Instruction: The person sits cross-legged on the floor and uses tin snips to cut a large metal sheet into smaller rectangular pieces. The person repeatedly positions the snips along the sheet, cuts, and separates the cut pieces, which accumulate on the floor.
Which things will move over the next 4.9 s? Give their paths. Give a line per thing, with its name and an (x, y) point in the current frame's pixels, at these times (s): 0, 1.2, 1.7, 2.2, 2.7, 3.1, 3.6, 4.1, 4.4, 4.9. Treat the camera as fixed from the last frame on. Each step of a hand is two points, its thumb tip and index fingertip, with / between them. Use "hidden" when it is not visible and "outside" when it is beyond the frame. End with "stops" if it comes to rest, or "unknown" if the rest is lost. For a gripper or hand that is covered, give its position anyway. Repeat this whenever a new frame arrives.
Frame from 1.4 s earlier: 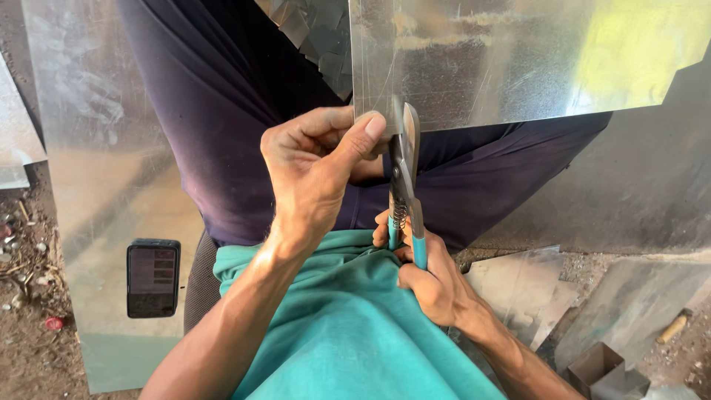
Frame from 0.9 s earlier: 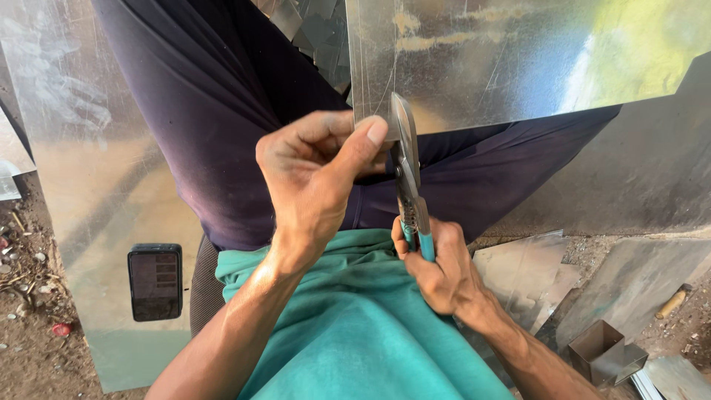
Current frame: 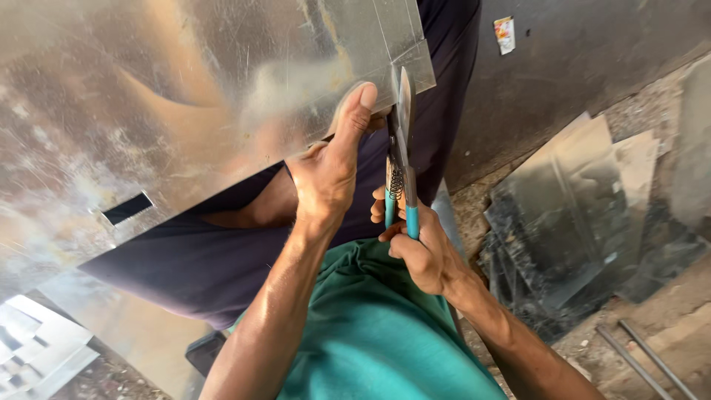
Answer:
tin snips with teal handles: (400, 159) (421, 160) (319, 204) (275, 203) (291, 189) (383, 178) (375, 168) (383, 160) (406, 174) (339, 199)
large shiny metal sheet: (189, 100) (130, 104) (71, 140) (62, 141) (106, 134) (118, 126) (159, 125) (97, 122) (15, 185) (124, 117)
left hand: (370, 107)/(367, 91) (145, 191)/(143, 183) (134, 198)/(152, 181) (161, 203)/(159, 187) (40, 107)/(98, 158) (281, 137)/(284, 152) (323, 134)/(283, 106) (289, 80)/(275, 79) (338, 150)/(301, 128) (140, 203)/(149, 198)
right hand: (399, 244)/(377, 199) (439, 218)/(435, 212) (371, 280)/(336, 257) (319, 279)/(289, 249) (336, 251)/(334, 254) (391, 262)/(366, 221) (389, 247)/(368, 218) (406, 214)/(406, 201) (404, 225)/(399, 224) (377, 264)/(358, 252)

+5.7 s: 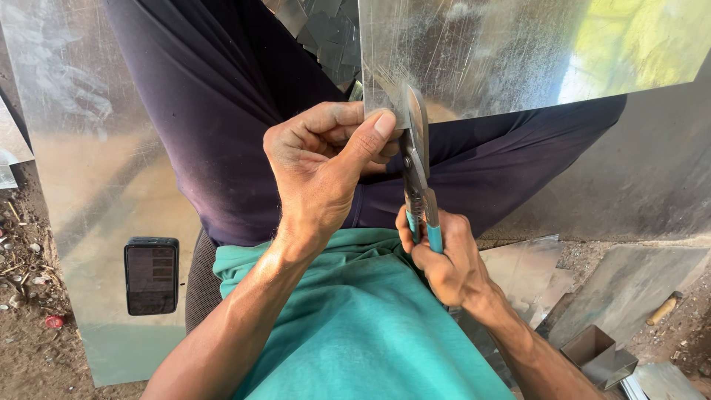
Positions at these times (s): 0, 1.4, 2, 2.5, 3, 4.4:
tin snips with teal handles: (418, 172) (471, 177) (474, 204) (457, 177) (448, 182) (402, 143)
large shiny metal sheet: (522, 53) (486, 40) (489, 70) outside hidden hidden
large shiny metal sheet: hidden hidden outside outside outside (493, 5)
left hand: (380, 126)/(380, 119) (514, 131)/(496, 105) (564, 171)/(538, 134) (84, 144)/(121, 102) outside outside
right hand: (423, 248)/(404, 233) (442, 232)/(432, 226) (443, 258)/(435, 249) (448, 232)/(441, 220) (440, 242)/(432, 231) (427, 223)/(417, 218)

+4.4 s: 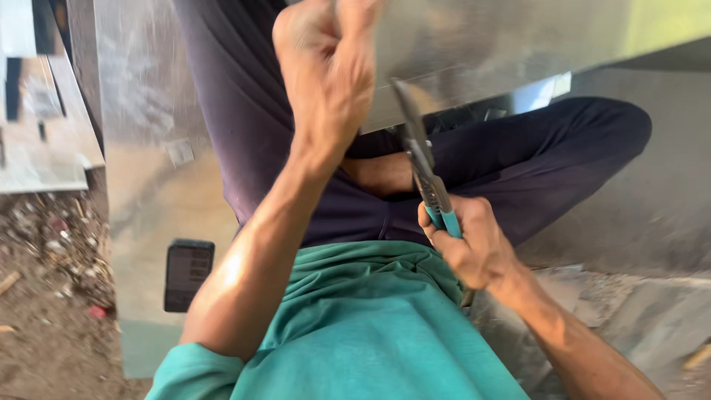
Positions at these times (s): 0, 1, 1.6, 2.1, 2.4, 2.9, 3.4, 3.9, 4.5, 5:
tin snips with teal handles: (423, 164) (484, 187) (508, 182) (427, 198) (408, 174) (412, 166) (465, 216) (482, 193) (496, 196) (491, 198)
large shiny metal sheet: (511, 47) (315, 80) (318, 31) (495, 44) (511, 45) (501, 56) (344, 49) (343, 67) (355, 37) (372, 20)
left hand: outside/(367, 27) (484, 138)/(481, 126) (452, 122)/(429, 96) (340, 117)/(335, 102) (358, 123)/(356, 113) (356, 128)/(354, 118) (428, 93)/(435, 110) (493, 144)/(473, 107) (580, 103)/(518, 81) (292, 77)/(289, 67)
right hand: (444, 240)/(434, 235) (462, 251)/(453, 240) (481, 246)/(476, 243) (433, 277)/(415, 266) (416, 263)/(386, 218) (419, 242)/(407, 233) (454, 278)/(432, 234) (454, 260)/(445, 212) (488, 234)/(489, 228) (466, 244)/(461, 243)

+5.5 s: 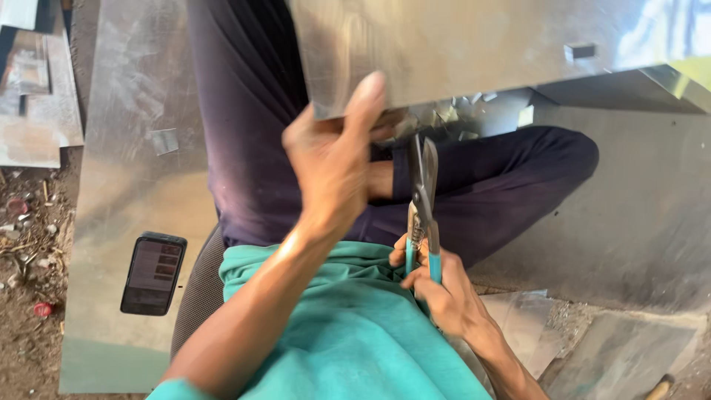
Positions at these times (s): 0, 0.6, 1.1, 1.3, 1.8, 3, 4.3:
tin snips with teal handles: (422, 211) (400, 179) (417, 186) (468, 209) (478, 201) (437, 204) (429, 198)
large shiny metal sheet: (489, 47) (489, 57) (483, 60) (342, 35) (368, 85) (468, 49) (477, 52)
left hand: (371, 95)/(374, 89) (355, 127)/(354, 114) (368, 11)/(364, 53) (439, 108)/(429, 124) (482, 144)/(483, 128) (355, 93)/(353, 82) (398, 22)/(387, 79)
right hand: (420, 281)/(399, 260) (406, 255)/(385, 230) (434, 252)/(415, 235) (444, 270)/(429, 230) (451, 266)/(443, 223) (429, 266)/(419, 256) (432, 258)/(409, 226)

